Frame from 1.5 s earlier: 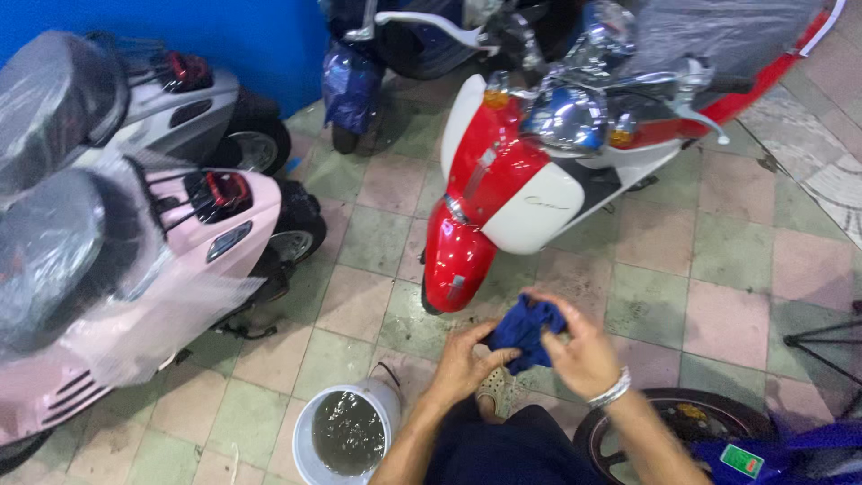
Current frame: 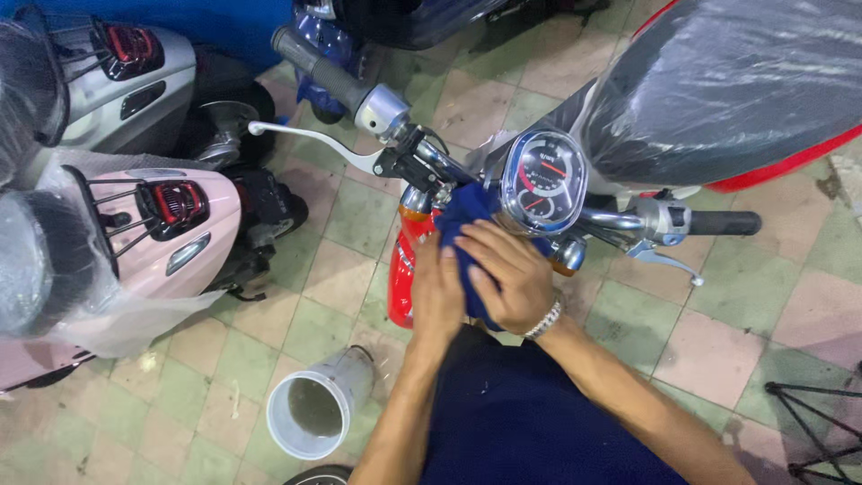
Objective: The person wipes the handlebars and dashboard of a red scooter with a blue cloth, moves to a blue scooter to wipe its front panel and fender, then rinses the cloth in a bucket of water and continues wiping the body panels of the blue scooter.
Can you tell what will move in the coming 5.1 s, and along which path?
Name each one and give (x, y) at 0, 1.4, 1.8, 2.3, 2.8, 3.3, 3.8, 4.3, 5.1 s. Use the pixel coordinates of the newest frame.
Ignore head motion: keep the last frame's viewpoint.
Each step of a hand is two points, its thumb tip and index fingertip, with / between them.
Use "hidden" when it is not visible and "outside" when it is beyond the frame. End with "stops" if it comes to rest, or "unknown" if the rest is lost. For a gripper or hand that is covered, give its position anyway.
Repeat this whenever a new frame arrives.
blue cloth: (471, 222) (472, 246) (481, 249) (478, 267) (569, 322) (601, 243) (594, 246) (593, 215) (607, 238)
left hand: (446, 250)/(435, 230) (459, 293)/(487, 280) (454, 311)/(487, 284) (476, 324)/(482, 303) (562, 353)/(546, 327) (610, 252)/(600, 250) (610, 241)/(595, 235) (560, 216)/(549, 225) (588, 234)/(592, 236)
right hand: (475, 270)/(467, 243) (420, 295)/(428, 282) (449, 301)/(439, 277) (521, 307)/(532, 264) (613, 331)/(619, 308) (672, 221)/(677, 192) (628, 228)/(612, 215) (623, 222)/(611, 215) (633, 218)/(620, 215)

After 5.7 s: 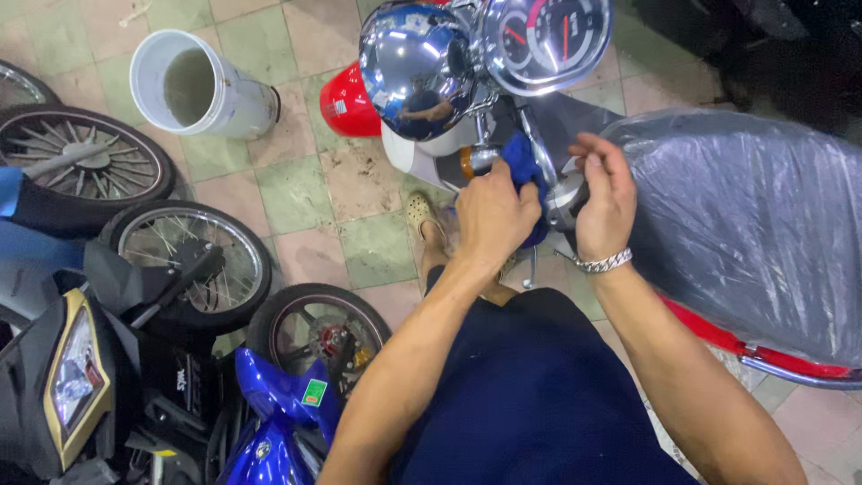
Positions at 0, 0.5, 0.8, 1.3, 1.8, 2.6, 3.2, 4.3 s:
blue cloth: (523, 172) (568, 199) (591, 165) (502, 220) (529, 184) (497, 173) (503, 149) outside
left hand: (527, 187)/(508, 181) (571, 218)/(562, 181) (599, 163)/(585, 157) (521, 232)/(517, 218) (515, 179)/(521, 174) (521, 149)/(508, 143) (515, 117)/(511, 135) outside
right hand: (592, 158)/(579, 139) (624, 159)/(613, 138) (651, 160)/(648, 132) (637, 150)/(644, 119) (636, 141)/(640, 115) (617, 141)/(629, 115) (598, 155)/(610, 131) (590, 157)/(617, 133)

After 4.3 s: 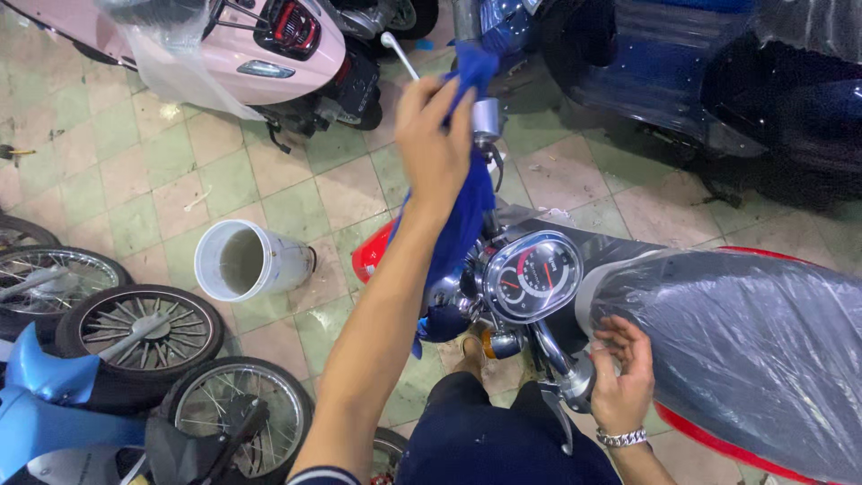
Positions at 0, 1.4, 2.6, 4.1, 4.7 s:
blue cloth: (462, 202) outside outside stops
red and white scooter: (593, 290) (593, 290) (630, 319) (569, 390) (554, 383)
left hand: (469, 93)/(459, 77) outside (636, 398)/(628, 408) outside outside
right hand: (595, 343)/(613, 320) outside/(701, 466) outside outside outside

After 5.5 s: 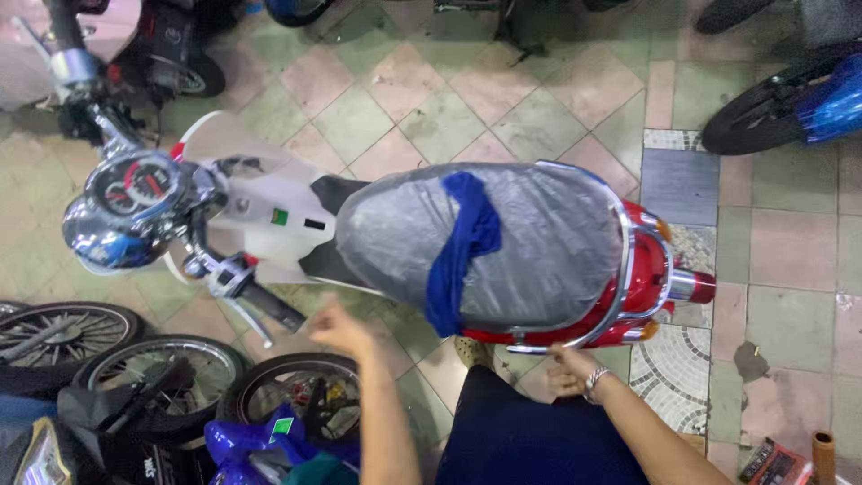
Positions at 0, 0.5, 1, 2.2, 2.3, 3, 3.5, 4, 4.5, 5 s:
blue cloth: (465, 242) (678, 203) outside outside outside outside outside outside outside outside
dark blue scooter: (471, 11) (471, 11) (471, 11) (471, 11) outside outside outside outside outside outside
left hand: (330, 294)/(325, 312) (653, 234)/(622, 216) outside outside outside outside outside outside outside outside
right hand: (557, 342)/(550, 357) (744, 317)/(729, 305) outside outside outside outside outside outside outside outside

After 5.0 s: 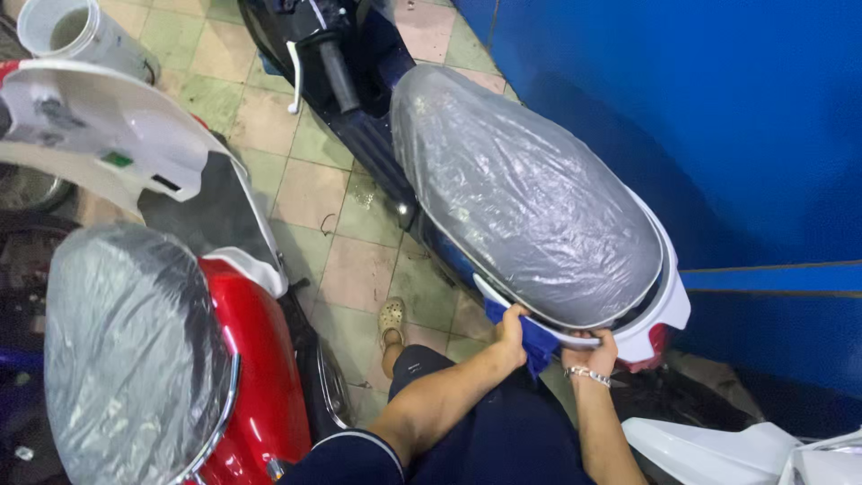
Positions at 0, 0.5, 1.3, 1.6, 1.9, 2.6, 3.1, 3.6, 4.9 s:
blue cloth: (531, 337) (507, 352) (380, 345) (288, 257) (226, 162) outside outside outside outside
dark blue scooter: (471, 162) (472, 165) (442, 162) stops
left hand: (523, 308)/(529, 314) (503, 325)/(504, 327) (378, 358)/(390, 346) (258, 299)/(280, 264) (148, 164)/(158, 123) outside outside outside outside
right hand: (595, 324)/(597, 323) (571, 341)/(563, 336) (415, 367)/(423, 357) (318, 274)/(323, 238) (297, 183)/(302, 151) (244, 33)/(254, 5) outside outside outside

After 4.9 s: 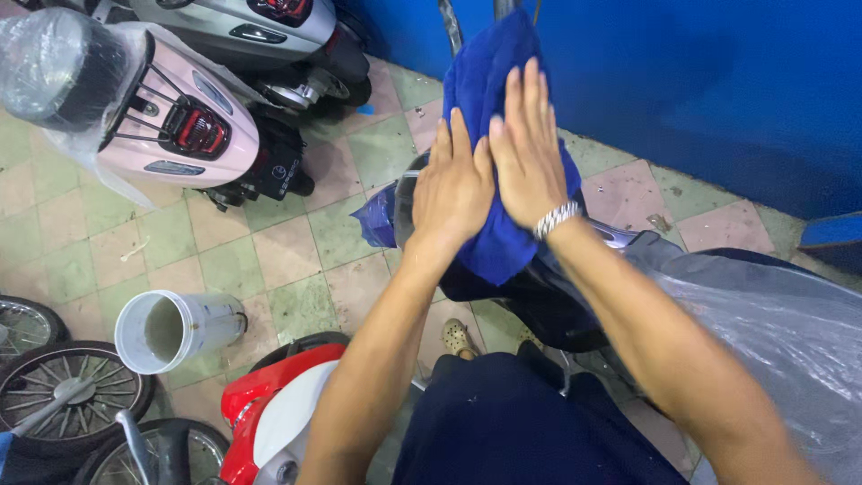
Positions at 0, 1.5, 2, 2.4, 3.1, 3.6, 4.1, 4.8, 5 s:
blue cloth: (501, 141) (504, 216) (507, 205) (559, 285) (583, 309) (642, 337) (653, 311) (672, 326) (634, 324)
left hand: (486, 148)/(450, 118) (521, 251)/(490, 198) (517, 249)/(488, 199) (568, 346)/(560, 312) (539, 325)/(545, 316) (631, 369)/(649, 356) (571, 327)/(566, 301) (568, 327)/(570, 308) (554, 322)/(549, 305)
right hand: (495, 125)/(520, 66) (521, 206)/(532, 198) (519, 217)/(534, 197) (584, 326)/(584, 278) (574, 313)/(580, 299) (666, 325)/(670, 311) (629, 312)/(620, 280) (636, 317)/(627, 284) (604, 335)/(600, 300)

